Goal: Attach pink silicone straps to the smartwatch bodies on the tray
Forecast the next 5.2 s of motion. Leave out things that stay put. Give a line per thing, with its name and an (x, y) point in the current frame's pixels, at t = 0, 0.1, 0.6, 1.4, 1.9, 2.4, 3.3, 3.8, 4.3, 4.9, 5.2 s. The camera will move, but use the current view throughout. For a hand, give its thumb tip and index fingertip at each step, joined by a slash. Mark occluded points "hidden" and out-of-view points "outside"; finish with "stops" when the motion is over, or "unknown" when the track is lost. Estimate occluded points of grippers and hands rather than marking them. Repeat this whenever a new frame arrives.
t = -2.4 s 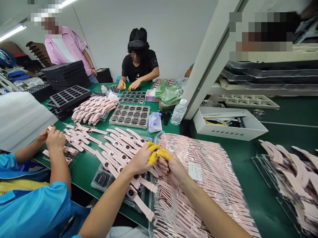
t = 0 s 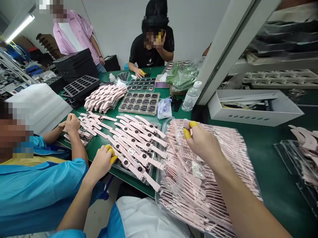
smartwatch body: hidden hidden (111, 156) (155, 129) (160, 133) (160, 131) (162, 132) (160, 135) (157, 130) (157, 128) (160, 134)
pink silicone buckle strap: (187, 127) (185, 128) (175, 140) (165, 140) (166, 144) (167, 140) (170, 143) (168, 144) (170, 147) (162, 143) (164, 146)
left hand: (114, 156)/(114, 157) (111, 160)/(112, 158) (111, 158)/(112, 159) (157, 130)/(161, 125) (156, 137)/(168, 129) (158, 133)/(165, 127) (159, 134)/(167, 129) (159, 136)/(166, 133) (161, 132)/(160, 130) (158, 131)/(162, 126) (157, 137)/(168, 131)
right hand: (185, 131)/(185, 131) (180, 128)/(182, 128) (181, 126)/(169, 130) (162, 133)/(161, 135) (161, 136)/(163, 142) (165, 133)/(165, 138) (164, 133)/(165, 139) (162, 134)/(163, 140) (163, 131)/(161, 139) (161, 133)/(164, 140) (160, 137)/(164, 143)

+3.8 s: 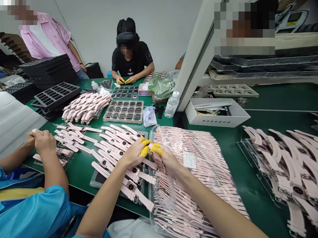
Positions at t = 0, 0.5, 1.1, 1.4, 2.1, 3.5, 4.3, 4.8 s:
smartwatch body: (149, 146) (145, 142) (145, 140) (148, 145) (149, 145) (152, 149) (129, 144) (105, 181)
pink silicone buckle strap: (157, 156) (160, 159) (152, 156) (153, 159) (152, 160) (153, 164) (142, 149) (122, 191)
left hand: (148, 147)/(154, 144) (150, 144)/(148, 141) (147, 142)/(149, 137) (146, 148)/(156, 141) (148, 148)/(156, 140) (151, 154)/(156, 148) (121, 148)/(126, 148) (97, 176)/(98, 178)
right hand: (150, 146)/(152, 151) (152, 143)/(150, 150) (150, 145)/(153, 151) (149, 149)/(153, 155) (151, 147)/(155, 152) (151, 150)/(156, 153) (148, 156)/(149, 160) (130, 191)/(126, 192)

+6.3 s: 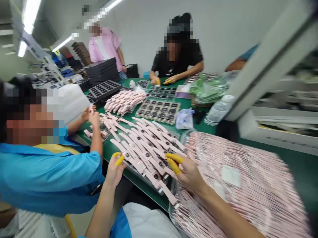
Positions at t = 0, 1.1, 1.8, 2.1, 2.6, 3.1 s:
clear plastic tray of pink-strapped watches: (147, 152) (151, 139) (154, 135) (147, 134) (146, 137) (146, 137)
left hand: (122, 155)/(123, 153) (127, 147)/(127, 138) (130, 144)/(130, 134) (128, 145)/(128, 135) (131, 148)/(132, 140) (129, 147)/(129, 137)
right hand: (170, 162)/(164, 157) (201, 141)/(203, 142) (184, 146)/(167, 160) (185, 150)/(182, 168) (169, 158)/(169, 152) (171, 159)/(172, 158)

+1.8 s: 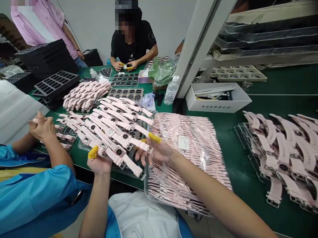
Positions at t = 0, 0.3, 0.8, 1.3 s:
clear plastic tray of pink-strapped watches: (115, 131) (109, 131) (110, 134) (109, 135)
left hand: (96, 146)/(95, 134) (95, 147)/(93, 136) (100, 149)/(99, 139) (97, 149)/(96, 138)
right hand: (145, 132)/(135, 149) (146, 137)/(148, 152) (137, 147)/(137, 141) (139, 147)/(140, 145)

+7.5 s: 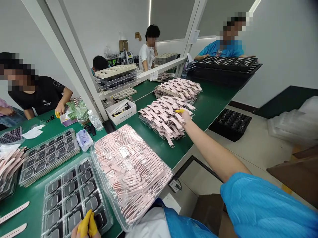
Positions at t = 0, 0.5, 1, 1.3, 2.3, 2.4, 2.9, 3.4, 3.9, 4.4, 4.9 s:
clear plastic tray of pink-strapped watches: hidden (165, 120) (164, 124) (163, 126) stops
clear plastic bag of pink straps: (129, 171) (129, 171) (129, 171) (129, 171) (129, 174) (129, 174) (133, 171) (139, 168) (135, 171) (136, 169) (137, 168)
left hand: (91, 218)/(91, 211) (91, 217)/(90, 213) (91, 220)/(92, 226) (91, 224)/(94, 227) (93, 228)/(95, 219) (92, 230)/(96, 220) (93, 231)/(98, 225) (93, 229)/(95, 219) (93, 226)/(95, 222) stops

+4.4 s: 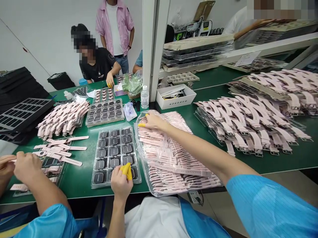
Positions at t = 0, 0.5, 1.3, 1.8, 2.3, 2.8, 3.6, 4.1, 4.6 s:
right hand: (138, 126)/(145, 118) (148, 135)/(149, 124) (151, 137)/(148, 127) (158, 160)/(150, 139) (154, 162)/(146, 149) (155, 166)/(146, 150) (155, 168)/(156, 163) (150, 142)/(156, 144) (145, 108)/(151, 105)

